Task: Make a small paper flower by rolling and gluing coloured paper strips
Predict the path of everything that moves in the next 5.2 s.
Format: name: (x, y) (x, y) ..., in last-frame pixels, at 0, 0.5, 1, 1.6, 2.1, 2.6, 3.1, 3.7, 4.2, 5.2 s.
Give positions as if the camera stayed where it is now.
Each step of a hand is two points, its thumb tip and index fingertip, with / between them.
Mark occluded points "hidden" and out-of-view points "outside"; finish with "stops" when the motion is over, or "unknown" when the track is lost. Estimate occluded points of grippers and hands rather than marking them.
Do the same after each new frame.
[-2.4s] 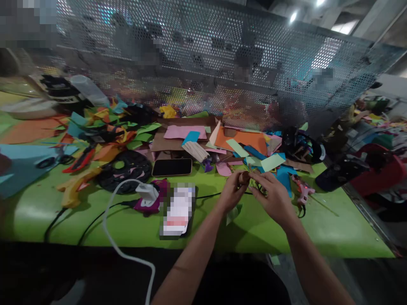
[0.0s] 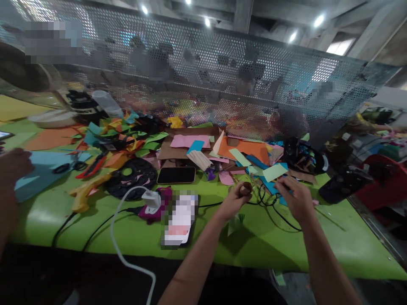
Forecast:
pink hot glue gun: (308, 202) (309, 201) (320, 195) (302, 187) (286, 192) stops
left hand: (254, 196)/(251, 191) (252, 196)/(251, 184) (257, 195)/(256, 189) (255, 193)/(256, 187) (250, 191)/(254, 183) (252, 191)/(256, 185) (251, 192)/(256, 185) (253, 191)/(257, 185) (253, 191)/(256, 187) (253, 191)/(254, 187)
right hand: (276, 184)/(276, 191) (311, 203)/(315, 214) (313, 199)/(318, 198) (298, 194)/(290, 192) (279, 200)/(279, 203) (277, 200)/(276, 198) (277, 201)/(279, 201) (276, 201)/(279, 202) (277, 201)/(279, 200) (278, 202)/(286, 205)

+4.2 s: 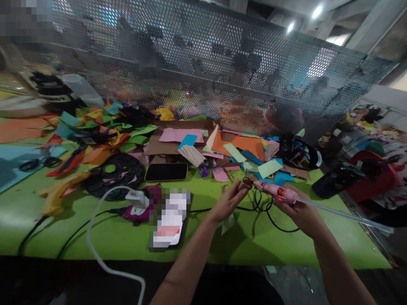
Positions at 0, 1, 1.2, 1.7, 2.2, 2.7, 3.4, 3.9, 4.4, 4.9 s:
small brown paper roll: (246, 182) (245, 182) (246, 183) (245, 183) (246, 183) (247, 183) (245, 182) (240, 180) (234, 176) (228, 171)
pink hot glue gun: (280, 192) (280, 193) (279, 194) (279, 193) (277, 192) (278, 191) (279, 194) (315, 187) (312, 203) (311, 201)
left hand: (248, 189)/(251, 184) (248, 189)/(249, 185) (248, 189)/(249, 185) (248, 189)/(249, 185) (249, 189)/(249, 185) (249, 189)/(250, 186) (247, 188)/(249, 185) (245, 184)/(244, 180) (238, 180)/(239, 177) (233, 176)/(234, 179)
right hand: (273, 199)/(274, 198) (274, 200)/(282, 203) (274, 201)/(281, 204) (274, 200)/(280, 202) (272, 198)/(278, 201) (272, 197)/(276, 199) (273, 200)/(281, 204) (310, 186)/(305, 193) (312, 202)/(320, 218) (239, 223)/(231, 223)

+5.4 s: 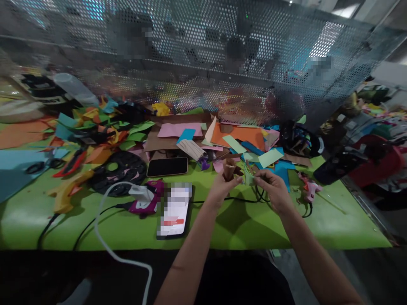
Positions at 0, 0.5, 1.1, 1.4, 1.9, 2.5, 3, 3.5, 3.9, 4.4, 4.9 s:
small brown paper roll: (229, 169) (225, 169) (237, 177) (241, 181) (247, 186) (236, 176) (245, 178) (250, 183) (249, 184) (249, 184) (246, 182)
curled light green paper strip: (249, 175) (243, 170) (251, 173) (251, 172) (253, 175) (259, 174) (269, 186) (272, 193) (273, 194) (269, 198) (265, 199)
left hand: (244, 177)/(238, 170) (242, 177)/(235, 176) (249, 184)/(243, 179) (244, 187)/(245, 182) (247, 189)/(252, 185) (249, 181)/(245, 177) (249, 186)/(243, 177) (253, 188)/(249, 181) (252, 188)/(248, 180) (251, 187)/(248, 183) (249, 183)/(249, 186)
right hand: (254, 178)/(255, 179) (250, 177)/(251, 166) (254, 175)/(252, 173) (252, 175)/(252, 175) (251, 177)/(252, 180) (261, 175)/(262, 178) (268, 179)/(266, 180) (262, 183)/(265, 186) (267, 179)/(267, 183) (263, 181)/(261, 183) (257, 181)/(257, 183)

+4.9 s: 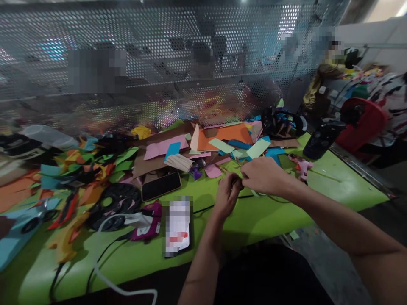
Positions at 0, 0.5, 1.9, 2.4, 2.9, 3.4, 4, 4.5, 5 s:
small brown paper roll: (236, 180) (235, 181) (228, 179) (233, 180) (235, 180) (237, 181) (236, 181) (234, 180) (229, 179)
curled light green paper strip: (254, 192) (254, 193) (243, 177) (244, 177) (242, 174) (240, 173) (240, 174) (237, 175) (230, 176)
left hand: (239, 180)/(240, 183) (237, 181)/(239, 184) (230, 176)/(231, 180) (230, 175)/(235, 179) (241, 186)/(239, 176) (239, 189)/(241, 178) (239, 188)/(241, 178) (242, 186)/(241, 175) (223, 176)/(234, 174)
right hand: (245, 177)/(247, 177) (244, 177)/(245, 177) (249, 188)/(235, 167) (248, 180)/(241, 173) (245, 176)/(241, 170) (243, 175)/(238, 168) (241, 174)/(237, 168) (240, 175)/(233, 170) (236, 180)/(225, 167)

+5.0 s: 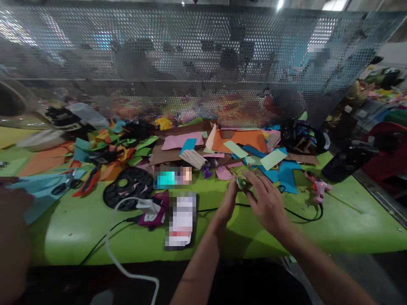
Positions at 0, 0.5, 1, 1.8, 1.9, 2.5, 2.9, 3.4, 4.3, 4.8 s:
curled light green paper strip: (243, 182) (241, 182) (239, 185) (239, 185) (241, 185) (242, 190) (242, 191) (243, 192) stops
left hand: (235, 180)/(245, 180) (239, 184)/(242, 180) (238, 186)/(241, 179) (242, 190)/(241, 179) (243, 191)/(241, 179) (250, 199)/(240, 179) (250, 199)/(240, 180) (252, 200)/(241, 180) stops
right hand: (249, 187)/(240, 172) (247, 192)/(238, 186) (248, 191)/(242, 183) (251, 191)/(248, 181) (254, 187)/(252, 180) (250, 184)/(249, 185) (249, 185)/(247, 187) (255, 185)/(251, 189) (256, 183)/(250, 187) (252, 181)/(249, 186)

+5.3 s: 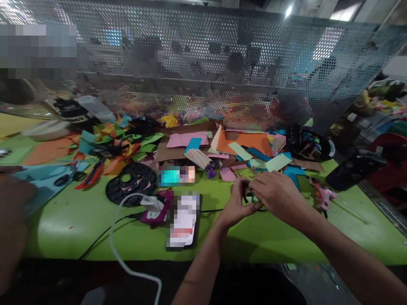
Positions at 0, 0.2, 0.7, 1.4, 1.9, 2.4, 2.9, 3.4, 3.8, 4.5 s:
small brown paper roll: (248, 195) (249, 195) (247, 192) (239, 183) (240, 184) (244, 187) (247, 187) stops
curled light green paper strip: (251, 198) (251, 198) (249, 194) (243, 186) (245, 185) (247, 181) (249, 180) (249, 182) (250, 184) (254, 189)
left hand: (263, 204)/(252, 186) (263, 204)/(252, 185) (255, 198)/(247, 183) (241, 189)/(243, 180) (238, 185)/(240, 179) (250, 192)/(250, 178) (255, 190)/(253, 186) (242, 185)/(251, 187) (238, 183)/(252, 190) (250, 191)/(250, 184)
right hand: (256, 188)/(254, 192) (254, 188)/(253, 191) (255, 186)/(253, 188) (256, 179)/(254, 177) (252, 191)/(247, 184) (256, 185)/(254, 181) (258, 187)/(256, 181) (261, 187)/(257, 183) (263, 187)/(255, 188) (265, 189)/(263, 185)

